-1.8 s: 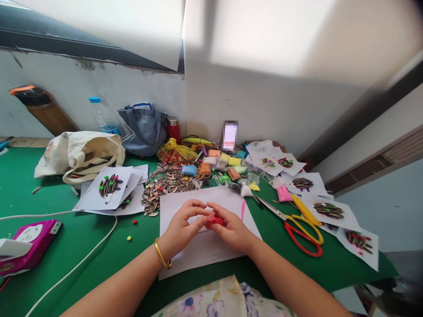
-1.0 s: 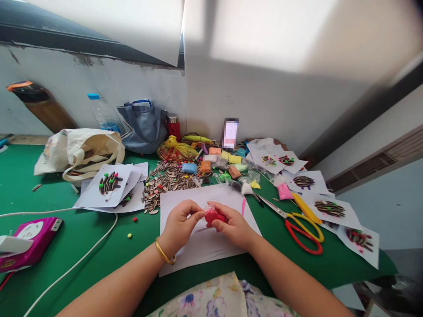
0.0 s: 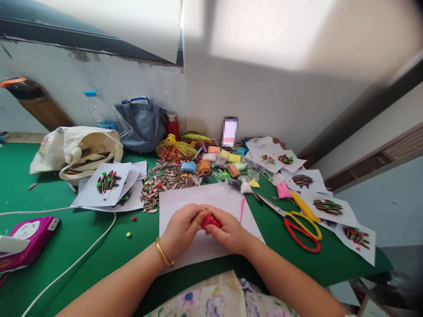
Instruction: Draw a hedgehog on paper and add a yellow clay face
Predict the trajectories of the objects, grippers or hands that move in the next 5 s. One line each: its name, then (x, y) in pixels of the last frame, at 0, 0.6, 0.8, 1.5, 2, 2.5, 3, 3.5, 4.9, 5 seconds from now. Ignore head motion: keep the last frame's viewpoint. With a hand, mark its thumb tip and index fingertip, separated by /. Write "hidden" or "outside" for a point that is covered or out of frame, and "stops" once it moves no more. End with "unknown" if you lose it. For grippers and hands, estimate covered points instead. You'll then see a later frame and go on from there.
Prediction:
red clay packet: (211, 221) (240, 207) (249, 202) (272, 191) stops
small clear plastic bag: (254, 178) (254, 178) (253, 179) (223, 191) (209, 204) stops
small yellow clay piece: (254, 183) (254, 183) (253, 183) (225, 193) (213, 202) (214, 201) (217, 204) (217, 207) (212, 203) (213, 202)
left hand: (203, 213)/(206, 216) (197, 207)/(197, 197) (202, 224)/(207, 205) (201, 212)/(202, 198) (196, 203)/(193, 200) (197, 202)/(192, 197) (197, 201)/(193, 200) (199, 204)/(196, 201) (202, 212)/(209, 200) (201, 211)/(209, 198)
right hand: (208, 224)/(201, 210) (267, 189)/(265, 181) (257, 184)/(260, 184) (230, 195)/(227, 192) (217, 205)/(213, 204) (213, 210)/(211, 192) (212, 210)/(212, 198) (212, 211)/(212, 205) (215, 208)/(211, 195) (215, 207)/(212, 193)

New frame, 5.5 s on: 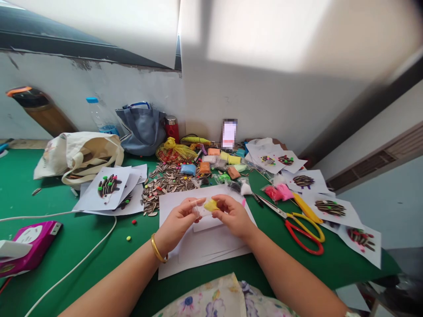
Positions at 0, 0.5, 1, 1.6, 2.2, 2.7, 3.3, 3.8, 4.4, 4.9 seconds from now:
small clear plastic bag: (207, 207) (206, 207) (208, 211) (208, 206) (208, 208) (207, 208) (205, 204) (211, 207) (208, 214) (205, 218)
small yellow clay piece: (210, 205) (209, 205) (211, 211) (210, 205) (211, 207) (210, 207) (208, 203) (215, 206) (209, 214) (205, 216)
left hand: (201, 213)/(208, 200) (201, 211)/(206, 199) (202, 216)/(209, 203) (200, 212)/(206, 198) (200, 214)/(209, 201) (202, 214)/(205, 204) (197, 208)/(197, 207) (199, 210)/(200, 214) (202, 214)/(205, 213) (201, 209)/(203, 208)
right hand: (213, 213)/(211, 200) (213, 211)/(216, 200) (216, 207)/(215, 206) (216, 206)/(219, 210) (217, 202)/(215, 203) (210, 215)/(209, 202) (215, 208)/(214, 199) (213, 210)/(213, 195) (203, 220)/(204, 200) (206, 219)/(207, 208)

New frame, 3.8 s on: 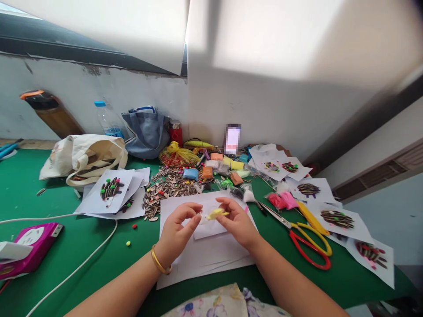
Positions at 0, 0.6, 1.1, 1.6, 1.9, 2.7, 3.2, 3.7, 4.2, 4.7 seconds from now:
small clear plastic bag: (213, 214) (210, 221) (207, 225) (206, 237) (208, 227) (209, 241) (207, 229) (216, 208) (209, 213) (209, 217)
small yellow clay piece: (217, 213) (210, 221) (207, 223) (206, 233) (208, 222) (208, 236) (208, 225) (219, 205) (213, 211) (212, 215)
left hand: (201, 217)/(202, 221) (204, 220)/(206, 220) (203, 216)/(205, 214) (207, 223)/(207, 223) (203, 217)/(204, 217) (207, 222)/(207, 223) (204, 219)/(203, 217) (204, 220)/(198, 217) (199, 214)/(199, 210) (202, 221)/(206, 211)
right hand: (215, 217)/(215, 201) (205, 228)/(206, 206) (208, 227)/(209, 214) (207, 225)/(210, 228) (214, 217)/(217, 222) (209, 223)/(211, 224) (214, 219)/(211, 215) (226, 203)/(227, 207) (214, 221)/(218, 198) (211, 225)/(208, 209)

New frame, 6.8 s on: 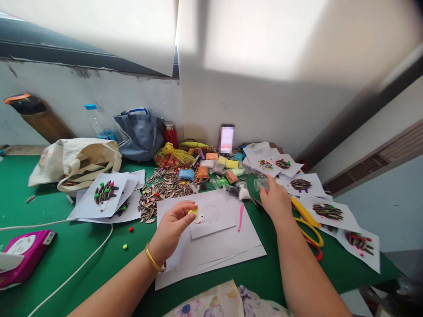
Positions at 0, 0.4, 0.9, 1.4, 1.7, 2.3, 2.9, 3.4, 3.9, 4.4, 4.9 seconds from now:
small clear plastic bag: (261, 183) (253, 173) (258, 178) (262, 183) stops
small yellow clay piece: (193, 213) (191, 216) (185, 216) (178, 215) hidden hidden hidden (188, 224) hidden hidden hidden
large yellow clay packet: (232, 164) (232, 164) (222, 176) (210, 190) (205, 217) (208, 219) (210, 222) (206, 217) (202, 217) (198, 211) (199, 213)
left hand: (196, 213)/(198, 208) (191, 207)/(196, 201) (192, 207)/(197, 205) (194, 212)/(192, 209) (194, 213)/(196, 216) (198, 219)/(196, 226) (201, 222)/(197, 231) (202, 223)/(195, 230) (204, 227)/(198, 237) (200, 224)/(198, 236) (203, 226)/(200, 235)
right hand: (264, 187)/(268, 176) (256, 176)/(257, 168) (229, 169)/(230, 162) (211, 193)/(209, 181) (203, 224)/(199, 211) (206, 226)/(201, 211) (207, 231)/(199, 209) (207, 225)/(209, 208) (196, 245)/(206, 235) (199, 231)/(203, 232) (206, 229)/(208, 236)

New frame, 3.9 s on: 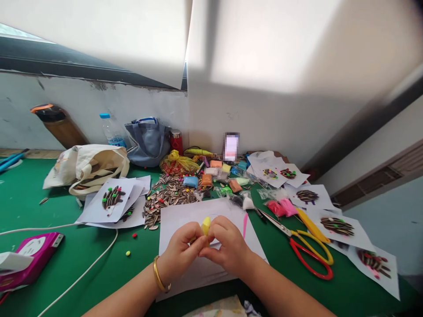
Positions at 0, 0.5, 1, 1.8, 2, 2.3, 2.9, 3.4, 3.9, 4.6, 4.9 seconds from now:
large yellow clay packet: (206, 227) (202, 221) (204, 222) (207, 235) (212, 236) (212, 237) (212, 234) (213, 235) (213, 234) (211, 229) (211, 229)
left hand: (208, 237)/(201, 247) (204, 233)/(201, 246) (206, 235)/(204, 245) (204, 234)/(201, 246) (204, 234)/(201, 245) (204, 232)/(200, 244) (202, 230)/(200, 242) (206, 231)/(203, 245) (204, 229)/(201, 243) (202, 229)/(201, 228) (203, 231)/(204, 224)
right hand: (199, 255)/(209, 245) (203, 241)/(207, 242) (209, 239)/(212, 247) (199, 265)/(203, 220) (201, 250)/(203, 225) (203, 246)/(205, 235) (201, 249)/(203, 223) (207, 237)/(209, 239) (205, 240)/(206, 230) (203, 238)/(204, 219) (202, 238)/(202, 217)

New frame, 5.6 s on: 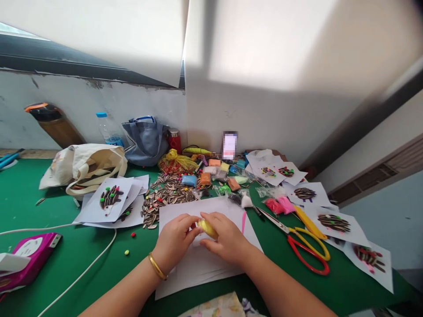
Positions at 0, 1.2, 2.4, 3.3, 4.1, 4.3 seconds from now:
left hand: (200, 228)/(202, 225) (204, 232)/(202, 236) (202, 232)/(202, 237) (197, 222)/(199, 226) (190, 212)/(200, 216) (202, 225)/(202, 220)

